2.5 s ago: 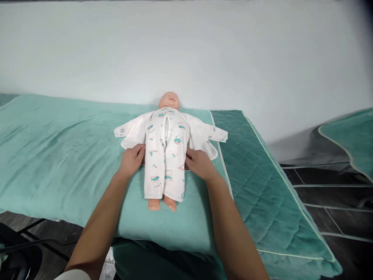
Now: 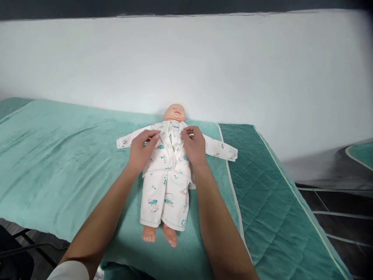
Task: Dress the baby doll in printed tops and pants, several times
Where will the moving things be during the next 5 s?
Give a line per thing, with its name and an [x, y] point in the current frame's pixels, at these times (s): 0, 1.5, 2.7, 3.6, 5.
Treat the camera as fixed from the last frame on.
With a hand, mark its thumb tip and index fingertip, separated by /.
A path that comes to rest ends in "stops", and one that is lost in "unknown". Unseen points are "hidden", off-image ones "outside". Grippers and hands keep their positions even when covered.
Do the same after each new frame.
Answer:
left hand: [158, 135]/[162, 135] [173, 121]/[175, 121] [174, 122]/[174, 122] [172, 125]/[175, 122] [174, 124]/[173, 126]
right hand: [184, 132]/[184, 131] [178, 121]/[176, 123] [173, 125]/[174, 124] [178, 126]/[177, 129] [181, 129]/[175, 128]

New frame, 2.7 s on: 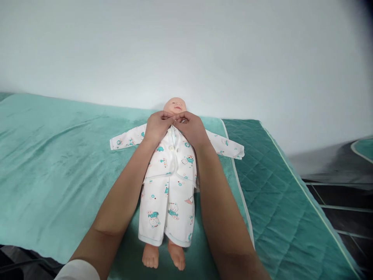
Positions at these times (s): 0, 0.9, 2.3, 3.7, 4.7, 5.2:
left hand: [175, 119]/[175, 118] [173, 122]/[176, 119] [174, 121]/[174, 123] [173, 121]/[170, 125] stops
right hand: [174, 122]/[175, 121] [180, 124]/[178, 126] [183, 126]/[175, 126] [178, 132]/[171, 129] [179, 129]/[174, 122] [179, 129]/[173, 123]

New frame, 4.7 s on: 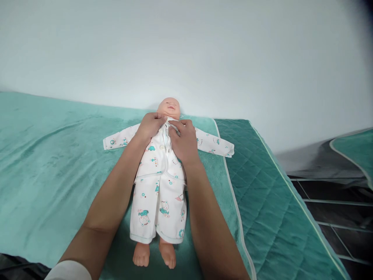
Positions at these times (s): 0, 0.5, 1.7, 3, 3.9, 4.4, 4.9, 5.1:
left hand: [168, 118]/[163, 123] [168, 119]/[162, 123] [160, 123]/[168, 123] [165, 131]/[166, 132] [169, 135]/[166, 134] [166, 135]/[163, 132] [162, 138]/[162, 134] [161, 139]/[163, 134]
right hand: [172, 128]/[167, 122] [172, 128]/[166, 123] [171, 128]/[167, 121] [171, 132]/[171, 134] [166, 142]/[168, 136] [164, 142]/[165, 133] [167, 143]/[167, 136] [173, 139]/[172, 137]

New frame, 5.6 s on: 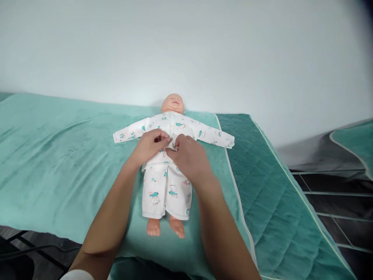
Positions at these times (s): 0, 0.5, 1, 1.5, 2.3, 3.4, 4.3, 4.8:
left hand: [170, 137]/[168, 143] [170, 141]/[167, 143] [170, 140]/[168, 141] [172, 140]/[169, 143] [171, 143]/[169, 143] [167, 147]/[165, 144] [159, 167]/[157, 169] [131, 139]/[131, 126]
right hand: [169, 149]/[176, 149] [175, 141]/[180, 149] [172, 139]/[173, 147] [171, 138]/[173, 149] [175, 135]/[174, 143] [177, 137]/[179, 140] [176, 140]/[174, 144] [199, 136]/[201, 129]

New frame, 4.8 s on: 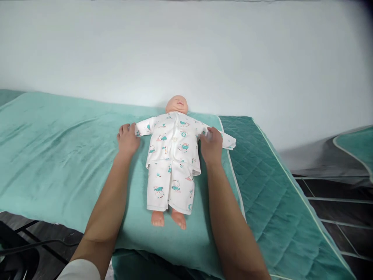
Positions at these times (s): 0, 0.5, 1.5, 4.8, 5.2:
bundle of cream baby clothes with green prints: hidden hidden hidden [184, 209] [229, 194]
left hand: [136, 137]/[137, 124] [117, 131]/[118, 121] [143, 181]/[150, 172] [173, 204]/[171, 176] [137, 168]/[138, 165]
right hand: [202, 135]/[204, 128] [212, 146]/[219, 135] [193, 192]/[193, 175] unknown

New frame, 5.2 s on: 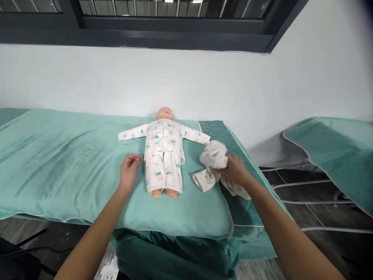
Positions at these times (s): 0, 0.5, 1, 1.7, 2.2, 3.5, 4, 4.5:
bundle of cream baby clothes with green prints: [204, 167] [225, 167] stops
left hand: [140, 158]/[140, 157] [155, 127]/[156, 125] [165, 123]/[169, 121] stops

